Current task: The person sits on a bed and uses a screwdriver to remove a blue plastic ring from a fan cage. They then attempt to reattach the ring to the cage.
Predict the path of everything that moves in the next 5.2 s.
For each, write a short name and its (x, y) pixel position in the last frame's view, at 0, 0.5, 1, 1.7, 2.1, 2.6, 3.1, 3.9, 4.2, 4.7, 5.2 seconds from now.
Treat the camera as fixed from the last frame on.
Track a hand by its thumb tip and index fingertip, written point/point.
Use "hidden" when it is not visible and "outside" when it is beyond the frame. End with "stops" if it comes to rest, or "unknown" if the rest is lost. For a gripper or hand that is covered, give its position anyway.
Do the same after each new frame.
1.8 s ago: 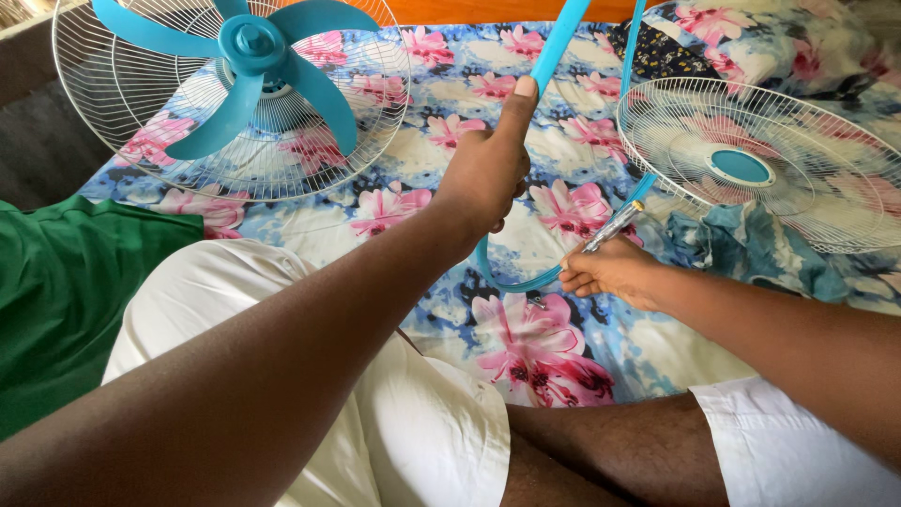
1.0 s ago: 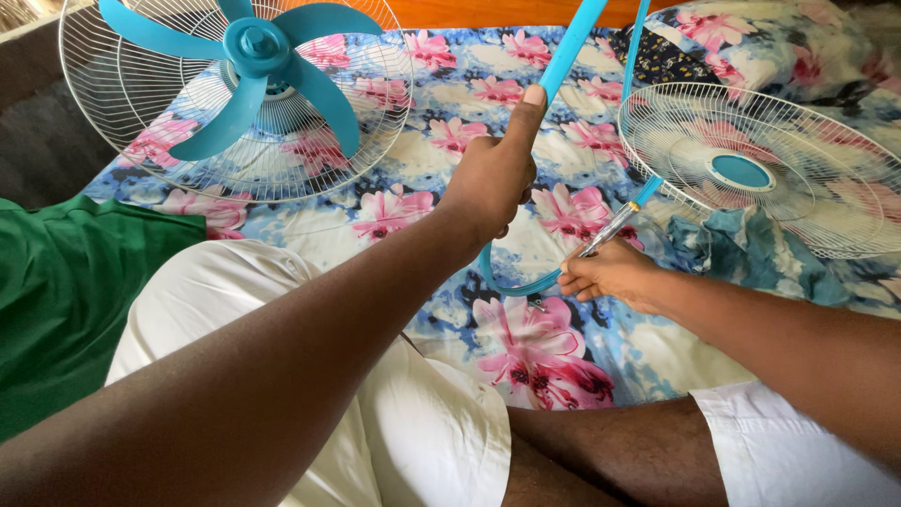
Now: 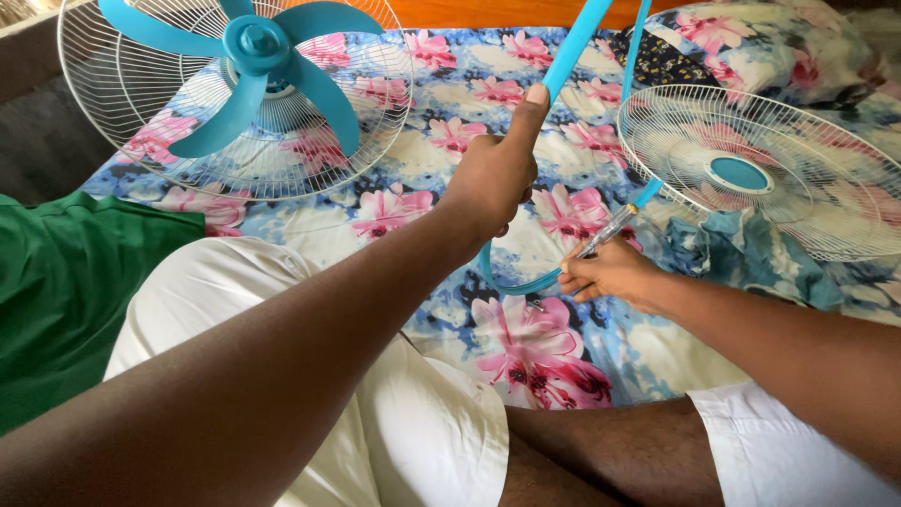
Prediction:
blue plastic ring: (566, 59) (556, 56) (555, 55) (561, 54) (560, 57) (566, 61) (545, 48) (443, 4) (469, 5) (523, 18) (557, 26)
clear-handled screwdriver: (605, 234) (609, 258) (553, 350) (560, 375) stops
clear plastic toothbrush: hidden (708, 307) (675, 306) (635, 305) (591, 313) (601, 322) (620, 274) (592, 322) (589, 291) (614, 314) (639, 285)
left hand: (537, 90)/(523, 181) (530, 89)/(517, 177) (533, 83)/(516, 174) (536, 88)/(519, 177) (534, 92)/(525, 184) (540, 92)/(524, 185) (533, 93)/(530, 157) (428, 27)/(452, 125) (452, 22)/(459, 120) (506, 35)/(497, 141) (536, 54)/(510, 152)
right hand: (565, 266)/(564, 268) (603, 308)/(600, 308) (633, 356)/(599, 352) (575, 269)/(579, 278) (564, 306)/(563, 319) (568, 309)/(572, 319) (612, 278)/(614, 284) (548, 300)/(548, 313) (579, 292)/(578, 298) (580, 300)/(586, 312) (619, 284)/(621, 293)

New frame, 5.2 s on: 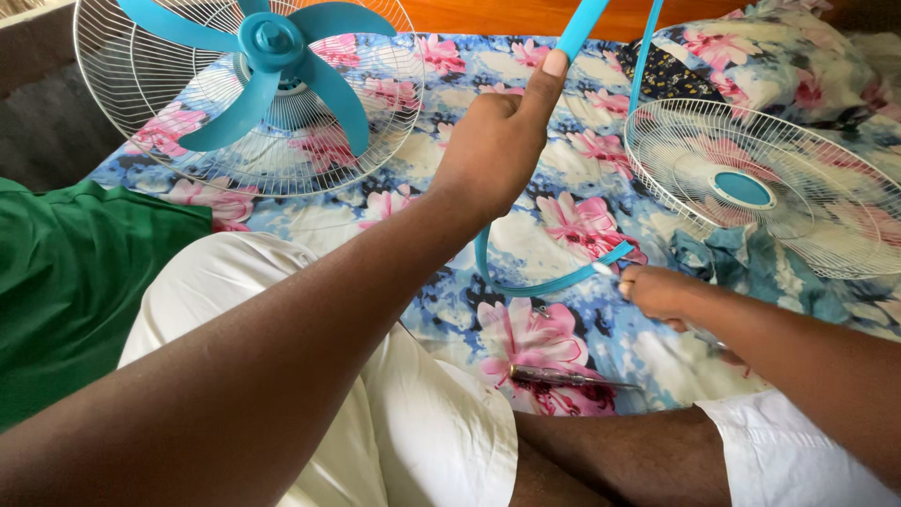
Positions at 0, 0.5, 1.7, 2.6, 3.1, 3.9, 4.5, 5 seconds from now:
blue plastic ring: (577, 31) (583, 38) (563, 40) (565, 47) (580, 47) (499, 20) (459, 208) (524, 162)
clear plastic toothbrush: (641, 292) (647, 302) (615, 287) (605, 289) (654, 256) (670, 294) (611, 255) (606, 240)
left hand: (555, 58)/(523, 154) (559, 67)/(521, 164) (542, 69)/(518, 163) (545, 72)/(521, 166) (559, 74)/(522, 167) (480, 56)/(500, 144) (419, 100)/(428, 126) (483, 102)/(459, 83)
right hand: (620, 290)/(622, 299) (613, 291)/(614, 299) (600, 291)/(598, 296) (590, 293)/(590, 293) (642, 257)/(649, 260) (625, 270)/(639, 281) (605, 287)/(606, 272) (575, 253)/(596, 253)

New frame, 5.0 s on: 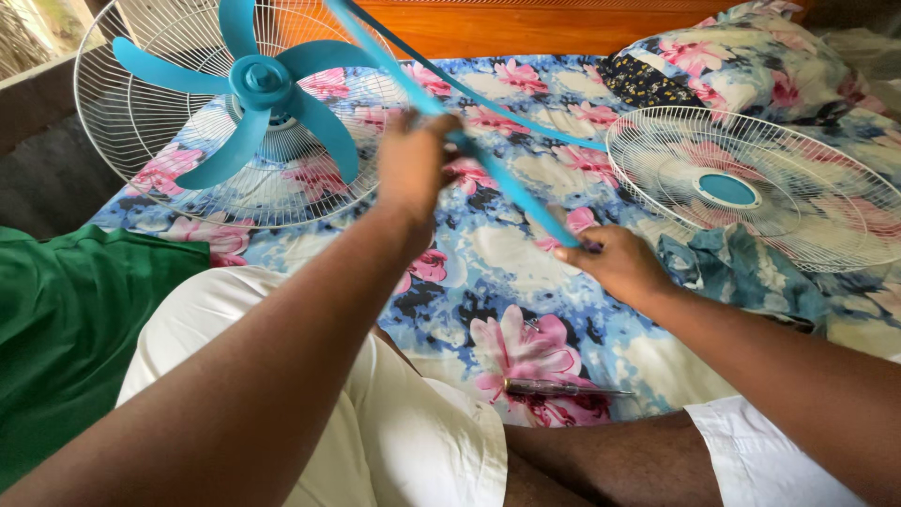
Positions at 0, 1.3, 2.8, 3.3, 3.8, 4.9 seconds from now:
blue plastic ring: (500, 176) (469, 99) (508, 124) (520, 221) (497, 136) (466, 139)
clear plastic toothbrush: (588, 245) hidden hidden hidden (605, 198) (582, 262)
left hand: (452, 123)/(430, 106) (528, 131)/(532, 137) (456, 230)/(467, 234) (497, 211)/(501, 217) (547, 174)/(536, 168) (536, 206)/(507, 181)
right hand: (558, 260)/(580, 258) (677, 152)/(671, 142) (609, 259)/(632, 236) (556, 251)/(559, 241) (566, 210)/(568, 208) (575, 288)/(574, 287)

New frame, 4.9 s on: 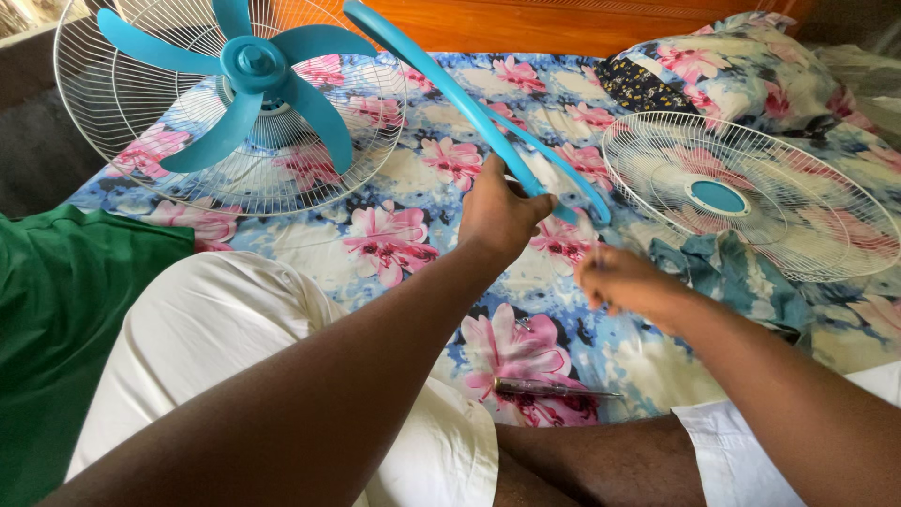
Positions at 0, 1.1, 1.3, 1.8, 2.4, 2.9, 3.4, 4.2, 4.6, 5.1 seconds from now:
blue plastic ring: (486, 130) (553, 129) (570, 130) (576, 134) (581, 134) (579, 135) (550, 142) (465, 152) (454, 164) (468, 189)
clear plastic toothbrush: (594, 261) (613, 326) stops
left hand: (554, 201)/(524, 174) (566, 246)/(547, 213) (567, 251)/(553, 216) (560, 250)/(550, 223) (559, 249)/(554, 216) (561, 255)/(555, 224) (558, 244)/(547, 221) (541, 237)/(522, 227) (544, 236)/(530, 225) (546, 235)/(550, 234)
right hand: (582, 287)/(581, 286) (587, 227)/(586, 234) (580, 240)/(578, 244) (574, 244)/(578, 249) (573, 243)/(574, 253) (585, 244)/(582, 247) (584, 243)/(579, 242) (671, 238)/(668, 238) (562, 331)/(546, 307) (576, 244)/(579, 238)

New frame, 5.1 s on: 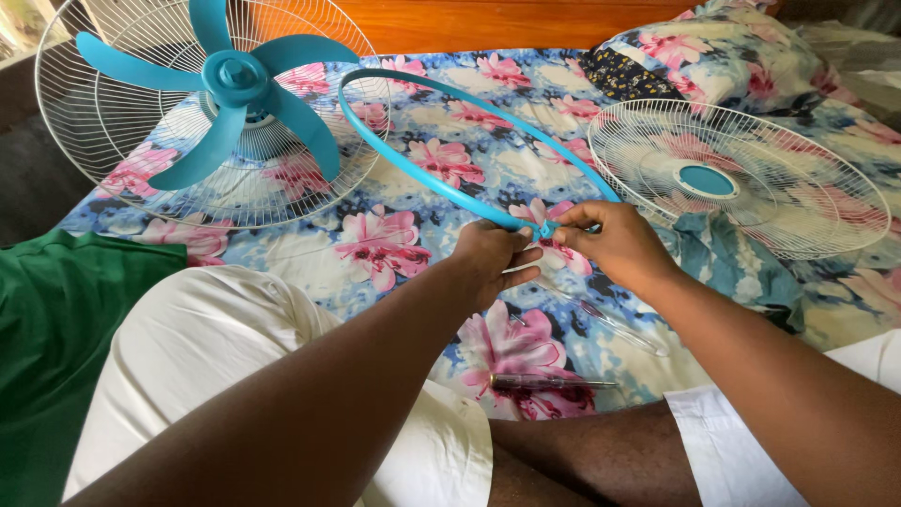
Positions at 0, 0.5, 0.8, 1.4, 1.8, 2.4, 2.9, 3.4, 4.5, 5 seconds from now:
blue plastic ring: (448, 192) (451, 191) (452, 195) (454, 180) (459, 179) stops
left hand: (527, 232)/(531, 231) (525, 231)/(526, 221) (527, 235)/(531, 232) (515, 214)/(532, 221) (512, 209)/(525, 215) (513, 209)/(527, 212) (524, 208)/(532, 217) stops
right hand: (557, 239)/(560, 232) (552, 243)/(560, 234) (551, 245)/(555, 238) (563, 244)/(562, 253) (532, 302)/(531, 302) (550, 223)/(549, 220) (557, 222)/(554, 218) (560, 215)/(558, 216) (566, 224)/(562, 223) (557, 229)/(556, 231)

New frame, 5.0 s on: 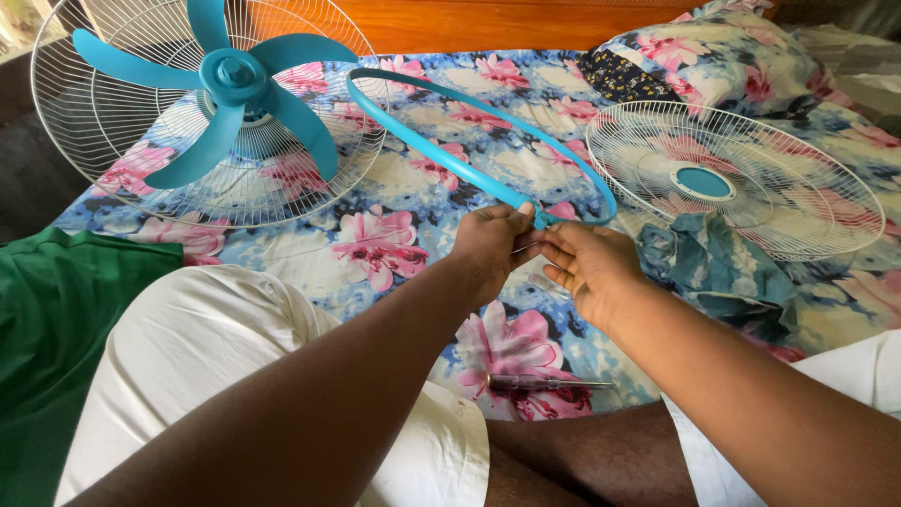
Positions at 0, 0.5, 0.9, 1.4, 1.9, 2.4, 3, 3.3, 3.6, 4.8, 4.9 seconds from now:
blue plastic ring: (465, 172) (465, 161) (465, 168) (468, 174) (464, 176) (463, 179) (462, 166) (464, 174) (464, 175) (449, 160) (452, 162)
clear-handled screwdriver: (539, 383) (539, 383) (539, 383) (539, 383) (539, 383) (539, 383) (539, 383) (539, 383) (539, 383) (587, 174) (568, 191)
left hand: (528, 206)/(532, 219) (528, 193)/(529, 217) (532, 204)/(535, 219) (534, 201)/(542, 212) (532, 208)/(534, 216) (517, 209)/(528, 214) (528, 204)/(533, 219) (532, 205)/(537, 217) (522, 206)/(539, 219) (470, 178)/(478, 183) (470, 176)/(480, 182)
right hand: (558, 228)/(557, 231) (555, 214)/(557, 215) (551, 217)/(551, 220) (565, 209)/(565, 216) (563, 210)/(561, 217) (558, 215)/(557, 221) (560, 215)/(558, 219) (562, 214)/(560, 220) (562, 226)/(551, 215) (604, 176)/(618, 165) (593, 190)/(607, 179)

